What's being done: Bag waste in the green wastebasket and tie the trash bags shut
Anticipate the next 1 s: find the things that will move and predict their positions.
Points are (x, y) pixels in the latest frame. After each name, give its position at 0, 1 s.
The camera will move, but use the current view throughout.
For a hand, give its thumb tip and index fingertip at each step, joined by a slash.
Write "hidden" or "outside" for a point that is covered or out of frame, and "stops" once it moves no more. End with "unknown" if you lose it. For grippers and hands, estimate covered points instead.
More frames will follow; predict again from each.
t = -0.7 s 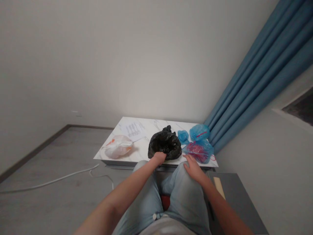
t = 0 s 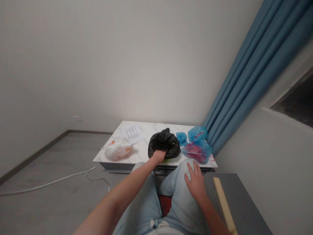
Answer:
left hand: (164, 157)/(165, 155) (156, 157)/(158, 152)

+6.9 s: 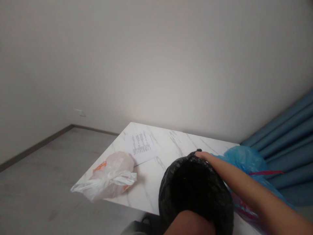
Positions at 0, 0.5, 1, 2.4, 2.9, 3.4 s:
small crumpled black bag: hidden (214, 154) (199, 182) hidden hidden hidden

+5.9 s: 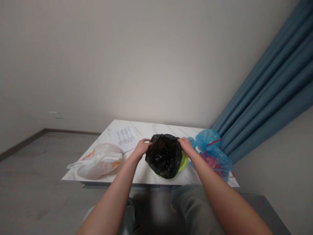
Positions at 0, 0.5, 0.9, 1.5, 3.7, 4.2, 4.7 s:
left hand: (152, 144)/(151, 141) (150, 145)/(147, 145) (150, 159)/(146, 161) (149, 142)/(149, 148) (139, 134)/(135, 132) (158, 134)/(160, 133) (166, 142)/(166, 132)
right hand: (178, 141)/(177, 144) (186, 134)/(184, 140) (177, 140)/(178, 144) (187, 131)/(182, 135) (197, 132)/(195, 133) (183, 130)/(179, 132) (165, 139)/(166, 146)

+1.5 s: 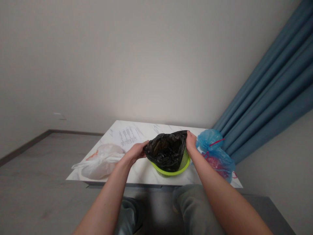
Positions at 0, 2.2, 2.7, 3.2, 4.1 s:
black bin liner bag: (167, 151) (169, 150) (170, 153) (171, 157) (170, 157)
left hand: (151, 142)/(151, 148) (141, 134)/(137, 133) (160, 135)/(162, 134) (167, 142)/(168, 133) (165, 143)/(165, 141)
right hand: (189, 131)/(184, 135) (198, 132)/(197, 133) (185, 131)/(180, 132) (167, 139)/(168, 146) (170, 144)/(169, 142)

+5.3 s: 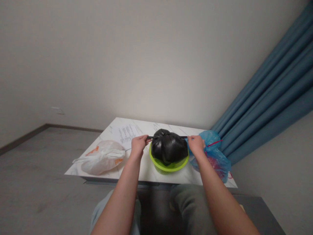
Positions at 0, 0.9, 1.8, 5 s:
green plastic wastebasket: (169, 163) (169, 163) (169, 163) (181, 154)
black bin liner bag: (169, 147) (172, 139) (160, 122) (160, 135)
left hand: (151, 136)/(153, 137) (164, 137)/(167, 136) (149, 134)/(148, 133) (166, 155)/(165, 154)
right hand: (186, 137)/(185, 141) (169, 135)/(166, 134) (168, 109)/(168, 109) unknown

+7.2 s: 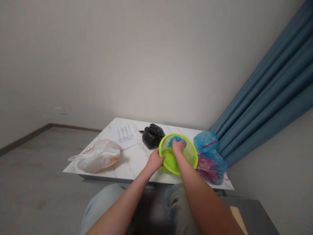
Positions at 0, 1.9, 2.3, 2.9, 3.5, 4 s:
green plastic wastebasket: (178, 154) (180, 155) (175, 155) (165, 154) (161, 155) (161, 155)
small crumpled blue bag: (176, 142) (167, 155) (179, 150) (188, 132) (185, 152) hidden
white and orange plastic bag: (98, 157) (98, 157) (98, 157) (98, 157) (90, 160) (109, 160)
left hand: (163, 157)/(163, 154) (161, 153)/(160, 151) (155, 150)/(156, 151) (149, 152)/(149, 153) (114, 146)/(105, 140) (118, 146)/(109, 142)
right hand: (176, 140)/(180, 141) (165, 165)/(163, 163) (169, 158)/(169, 155) (182, 139)/(184, 129) (189, 145)/(193, 139) (177, 136)/(176, 132)

